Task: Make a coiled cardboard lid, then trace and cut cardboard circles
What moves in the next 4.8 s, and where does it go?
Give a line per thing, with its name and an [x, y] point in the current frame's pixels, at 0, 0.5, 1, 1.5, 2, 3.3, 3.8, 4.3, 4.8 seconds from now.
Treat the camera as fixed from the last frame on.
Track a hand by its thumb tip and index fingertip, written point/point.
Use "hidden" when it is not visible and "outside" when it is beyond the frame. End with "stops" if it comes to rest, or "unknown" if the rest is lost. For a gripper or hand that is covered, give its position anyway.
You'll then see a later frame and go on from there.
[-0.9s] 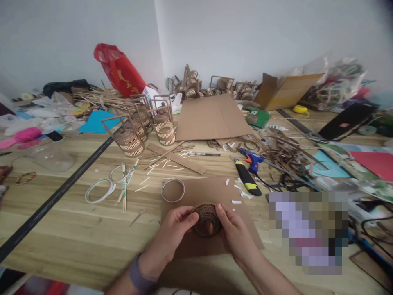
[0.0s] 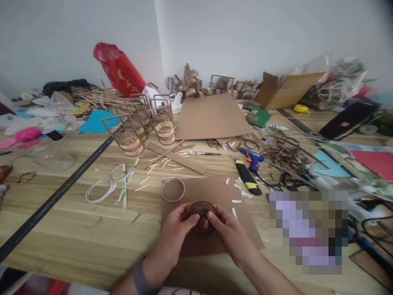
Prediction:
coiled cardboard lid: [202, 216] [203, 216] [202, 215] [207, 210] [207, 211] [207, 223] [207, 220] [204, 214] [202, 210]
left hand: [203, 216]/[201, 207] [205, 215]/[203, 208] [206, 214]/[203, 208] [203, 210]/[202, 202] [203, 209]/[203, 204] [203, 208]/[209, 216] [204, 209]/[210, 214] [203, 209]/[209, 212] [199, 204]/[204, 208]
right hand: [206, 211]/[203, 215] [208, 210]/[206, 219] [207, 209]/[204, 217] [214, 203]/[212, 215] [217, 202]/[210, 208] [211, 204]/[205, 217] [213, 204]/[206, 214] [215, 203]/[206, 212] [215, 202]/[203, 209]

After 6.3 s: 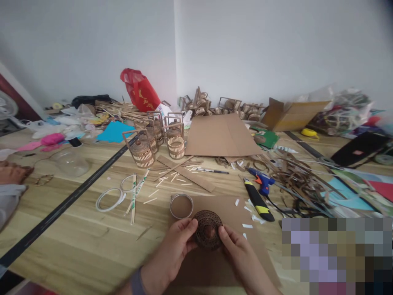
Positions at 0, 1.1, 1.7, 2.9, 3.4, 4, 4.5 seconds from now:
coiled cardboard lid: [208, 229] [174, 139] [174, 142] [175, 139] [194, 138] [236, 164] [238, 167]
cardboard and stick basket with handle: [176, 147] [176, 147] [176, 147] [174, 147] [191, 148] [232, 175] [232, 176]
left hand: [201, 220]/[205, 226] [164, 185]/[169, 188] [167, 185]/[172, 192] [168, 186]/[172, 193] [170, 189]/[174, 195] [175, 194]/[177, 196] [175, 191]/[179, 197]
right hand: [218, 226]/[206, 227] [175, 138]/[178, 135] [175, 140]/[177, 138] [174, 129]/[175, 126] [198, 122]/[199, 120] [246, 149]/[243, 150] [247, 155]/[248, 158]

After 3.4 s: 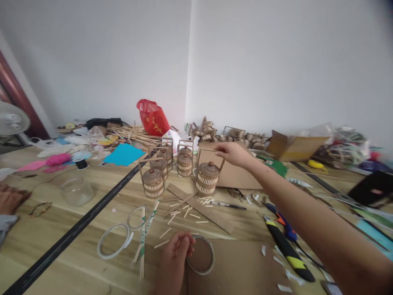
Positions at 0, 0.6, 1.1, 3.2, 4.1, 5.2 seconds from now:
coiled cardboard lid: [209, 169] [257, 202] [260, 205] [241, 168] [186, 157] [183, 158]
cardboard and stick basket with handle: [208, 180] [255, 216] [256, 217] [238, 180] [186, 166] [183, 166]
cardboard and stick basket with handle: [185, 164] [185, 164] [185, 164] hidden [164, 235] [164, 255]
left hand: [191, 233]/[192, 239] [196, 240]/[194, 241] [198, 236]/[199, 242] unknown
right hand: [214, 153]/[214, 152] [268, 187]/[263, 187] [270, 193]/[272, 197] [250, 150]/[245, 155] [186, 149]/[187, 147] [195, 172]/[196, 169]

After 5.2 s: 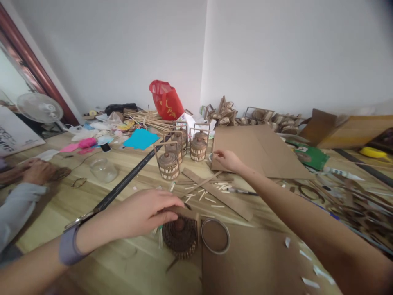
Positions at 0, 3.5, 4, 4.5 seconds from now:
cardboard and stick basket with handle: [181, 235] hidden hidden [174, 240]

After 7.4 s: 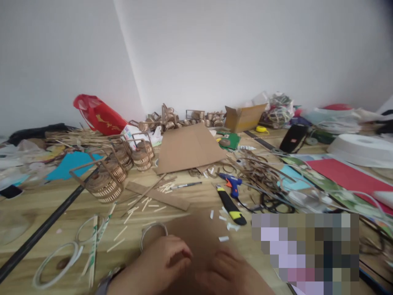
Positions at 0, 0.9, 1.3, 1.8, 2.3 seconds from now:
thin white tape roll: [154, 236] [150, 214] stops
left hand: [188, 264]/[193, 263] [172, 271]/[177, 237] [173, 282]/[179, 248] [98, 173]/[94, 170] [97, 165]/[93, 160]
right hand: [204, 281]/[200, 283] outside/[184, 269] [209, 208]/[208, 195] [201, 222]/[207, 231] [199, 228]/[202, 238]

